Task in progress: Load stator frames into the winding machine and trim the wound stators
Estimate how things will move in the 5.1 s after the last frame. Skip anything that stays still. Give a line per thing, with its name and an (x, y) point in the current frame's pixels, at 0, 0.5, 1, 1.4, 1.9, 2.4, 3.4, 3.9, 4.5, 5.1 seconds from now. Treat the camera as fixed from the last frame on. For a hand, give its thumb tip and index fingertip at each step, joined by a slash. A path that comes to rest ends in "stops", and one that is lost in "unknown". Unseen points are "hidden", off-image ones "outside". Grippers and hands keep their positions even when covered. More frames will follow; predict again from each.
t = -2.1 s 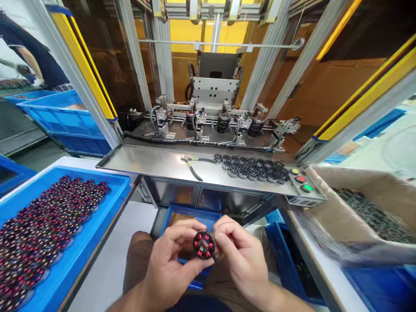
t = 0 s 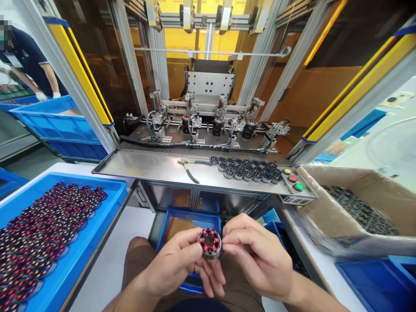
wound stator with red coils: (209, 243) (209, 246) (211, 247) (208, 235) (213, 231) (204, 227) (215, 243) (209, 239) (207, 246) (202, 254)
left hand: (203, 244)/(221, 251) (194, 230)/(217, 248) (196, 260)/(194, 234) (210, 249)/(217, 229) (209, 246)/(210, 218) (203, 241)/(199, 220) (220, 264)/(216, 231) (213, 254)/(211, 227) (201, 256)/(213, 231) (197, 267)/(209, 247)
right hand: (229, 246)/(223, 248) (230, 248)/(225, 256) (228, 236)/(226, 247) (230, 236)/(226, 241) (231, 231)/(228, 239) (217, 238)/(218, 259) (220, 255)/(222, 233) (229, 243)/(230, 252) (231, 271)/(230, 250) (232, 277)/(226, 240)

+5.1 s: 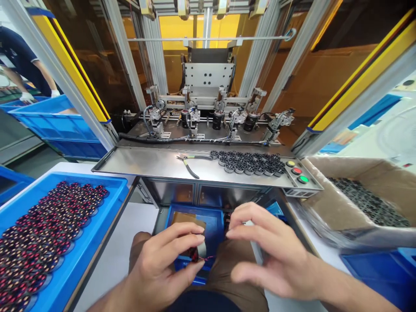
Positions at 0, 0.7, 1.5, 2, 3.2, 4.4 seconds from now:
wound stator with red coils: (198, 250) (164, 239) (157, 227) (180, 228) (176, 235) (179, 239)
green-handled cutting pliers: (189, 161) (189, 161) (201, 168) (209, 261) (204, 265) (203, 259)
left hand: (195, 262)/(205, 243) (167, 252)/(165, 228) (163, 235)/(160, 215) (184, 237)/(181, 215) (172, 236)/(175, 228) (177, 247)/(179, 238)
right hand: (227, 274)/(222, 236) (188, 173)/(189, 160) (203, 168)/(193, 164) (208, 287)/(199, 242) (212, 280)/(195, 243) (210, 274)/(194, 236)

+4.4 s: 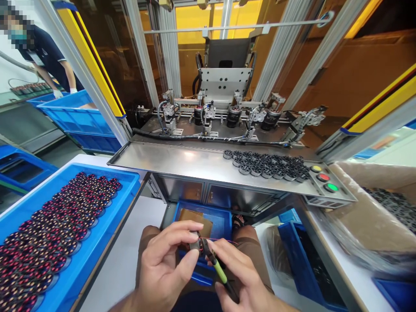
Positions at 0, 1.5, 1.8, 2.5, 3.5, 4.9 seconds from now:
wound stator with red coils: (194, 243) (194, 235) (195, 236) (192, 233) (103, 261) hidden
green-handled cutting pliers: (216, 265) hidden (223, 268) (221, 259) hidden (171, 155)
left hand: (191, 251)/(195, 242) (187, 244)/(187, 232) (186, 247)/(187, 233) (185, 243)/(186, 226) (97, 263)/(100, 238) unknown

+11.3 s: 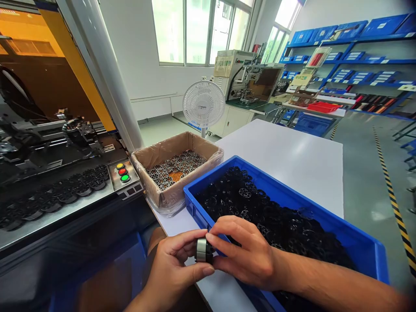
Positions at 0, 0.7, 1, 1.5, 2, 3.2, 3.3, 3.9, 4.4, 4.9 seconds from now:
silver metal stator core: (202, 250) (206, 253) (194, 253) outside outside outside outside hidden hidden hidden
black plastic stator frame: (196, 251) (200, 255) (189, 256) hidden hidden hidden hidden hidden hidden hidden
black plastic stator frame: (209, 251) (212, 256) (199, 257) outside outside outside outside hidden hidden hidden
silver metal stator core: hidden hidden hidden hidden hidden (163, 182) (160, 215) (198, 248) (192, 245) (191, 247)
black plastic stator frame: hidden hidden hidden hidden hidden (215, 207) (206, 215) (203, 249) (198, 246) (198, 248)
left hand: (213, 272)/(208, 235) (208, 269)/(209, 232) (194, 263)/(203, 233) outside outside (167, 180)/(165, 181) (165, 227)/(165, 208) (210, 279)/(204, 236) (205, 269)/(200, 231) (203, 269)/(201, 232)
right hand: (215, 263)/(209, 241) (214, 259)/(207, 223) (211, 243)/(208, 211) unknown

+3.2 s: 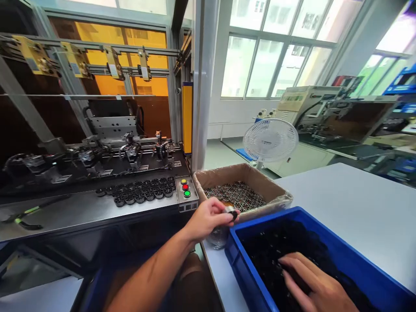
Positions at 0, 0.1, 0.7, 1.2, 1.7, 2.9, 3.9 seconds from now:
silver metal stator core: (231, 212) (232, 248) (272, 311) (264, 303) (265, 306) (243, 276) outside
black plastic stator frame: (286, 267) (281, 274) outside (276, 310) outside (242, 283) outside
left hand: (238, 213)/(231, 212) (243, 265)/(233, 242) outside/(280, 300) outside/(274, 291) outside/(275, 293) (248, 289)/(249, 268) outside/(277, 302)
right hand: (286, 273)/(279, 265) (289, 283)/(279, 273) outside/(287, 311) outside/(282, 300) outside/(283, 300) (274, 277)/(264, 264) outside/(281, 311)

